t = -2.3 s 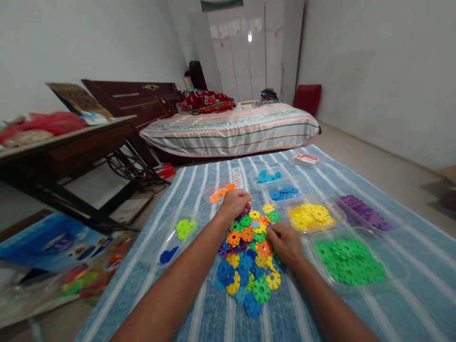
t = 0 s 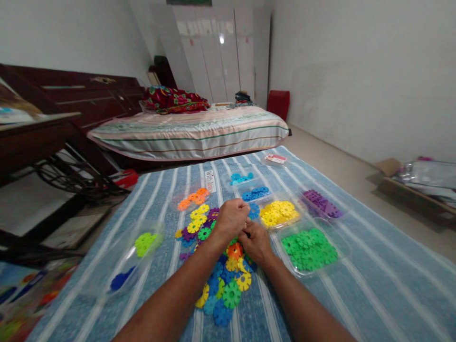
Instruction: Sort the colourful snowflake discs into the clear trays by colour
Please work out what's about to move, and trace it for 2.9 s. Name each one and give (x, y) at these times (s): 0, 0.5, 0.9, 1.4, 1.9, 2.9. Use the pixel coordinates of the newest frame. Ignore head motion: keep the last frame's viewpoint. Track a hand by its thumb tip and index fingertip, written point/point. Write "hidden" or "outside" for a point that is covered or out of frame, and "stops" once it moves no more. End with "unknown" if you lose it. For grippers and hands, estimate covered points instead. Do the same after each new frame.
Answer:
orange snowflake disc: (180, 283) (180, 283) (180, 283) (181, 287) (176, 256) hidden
left hand: (248, 211)/(250, 217) (241, 198)/(242, 198) (189, 263)/(190, 271) (185, 291)/(180, 288) (179, 254)/(175, 256) (200, 279)/(201, 284)

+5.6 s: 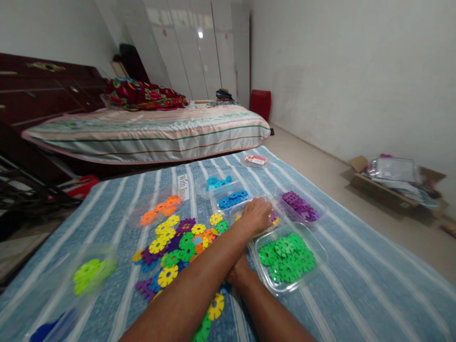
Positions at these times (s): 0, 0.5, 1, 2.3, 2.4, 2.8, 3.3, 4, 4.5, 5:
purple snowflake disc: (273, 217) (272, 203) hidden hidden hidden hidden hidden hidden hidden hidden
purple snowflake disc: (145, 288) (145, 288) (145, 288) (142, 301) (142, 302) (114, 310) (246, 225) hidden hidden hidden
left hand: (274, 221)/(268, 213) (275, 210)/(269, 206) (268, 209)/(267, 203) unknown

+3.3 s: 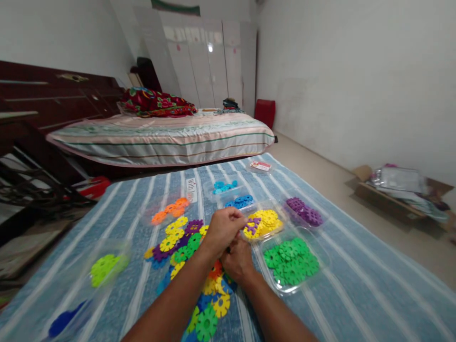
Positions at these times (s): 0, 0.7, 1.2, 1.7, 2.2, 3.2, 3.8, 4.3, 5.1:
left hand: (251, 218)/(245, 221) (211, 233)/(212, 238) (156, 268)/(156, 257) (168, 264)/(167, 255) (166, 268)/(165, 257) (175, 252)/(172, 248) (173, 254)/(171, 252) (174, 255)/(171, 251) (179, 249)/(173, 248)
right hand: (221, 247)/(217, 247) (222, 246)/(221, 256) stops

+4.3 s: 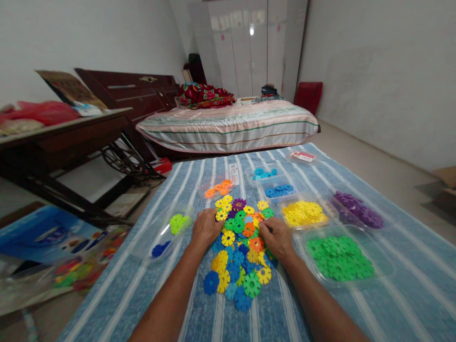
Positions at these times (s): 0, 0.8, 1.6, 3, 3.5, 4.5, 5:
yellow snowflake disc: (221, 215) (224, 212) (254, 215) hidden hidden hidden hidden
dark purple snowflake disc: hidden hidden (215, 220) (215, 220) (215, 224) (221, 218) (335, 197)
left hand: (221, 221)/(218, 217) (226, 217)/(220, 215) (255, 221)/(252, 215) (210, 224)/(211, 222) (219, 229)/(215, 216) (226, 221)/(223, 212) (338, 205)/(337, 198)

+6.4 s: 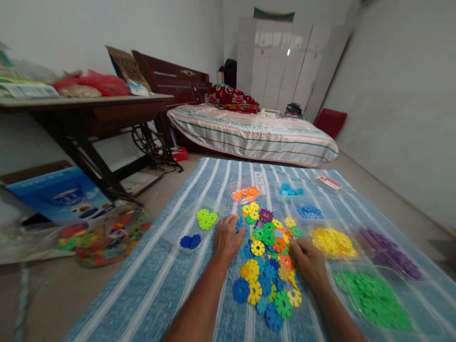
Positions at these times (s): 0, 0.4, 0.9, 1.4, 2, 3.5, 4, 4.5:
left hand: (241, 227)/(241, 220) (247, 229)/(248, 223) (247, 231)/(252, 226) stops
right hand: (292, 242)/(290, 250) (291, 242)/(291, 252) (289, 249)/(286, 250) (290, 261)/(286, 260) (293, 273)/(290, 273) unknown

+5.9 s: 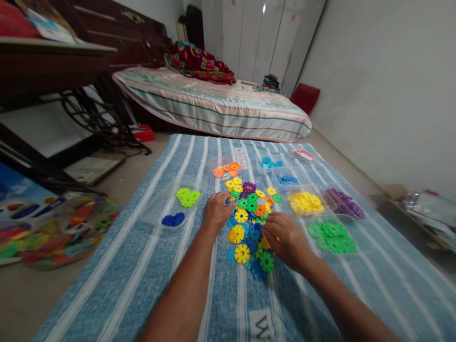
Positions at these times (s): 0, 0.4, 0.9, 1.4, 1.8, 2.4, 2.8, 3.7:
right hand: (264, 227)/(262, 229) (288, 191)/(287, 190) (263, 282)/(256, 260) (262, 263)/(257, 265) (283, 197)/(279, 198) (289, 246)/(284, 242) (289, 259)/(288, 246) (296, 252)/(291, 242)

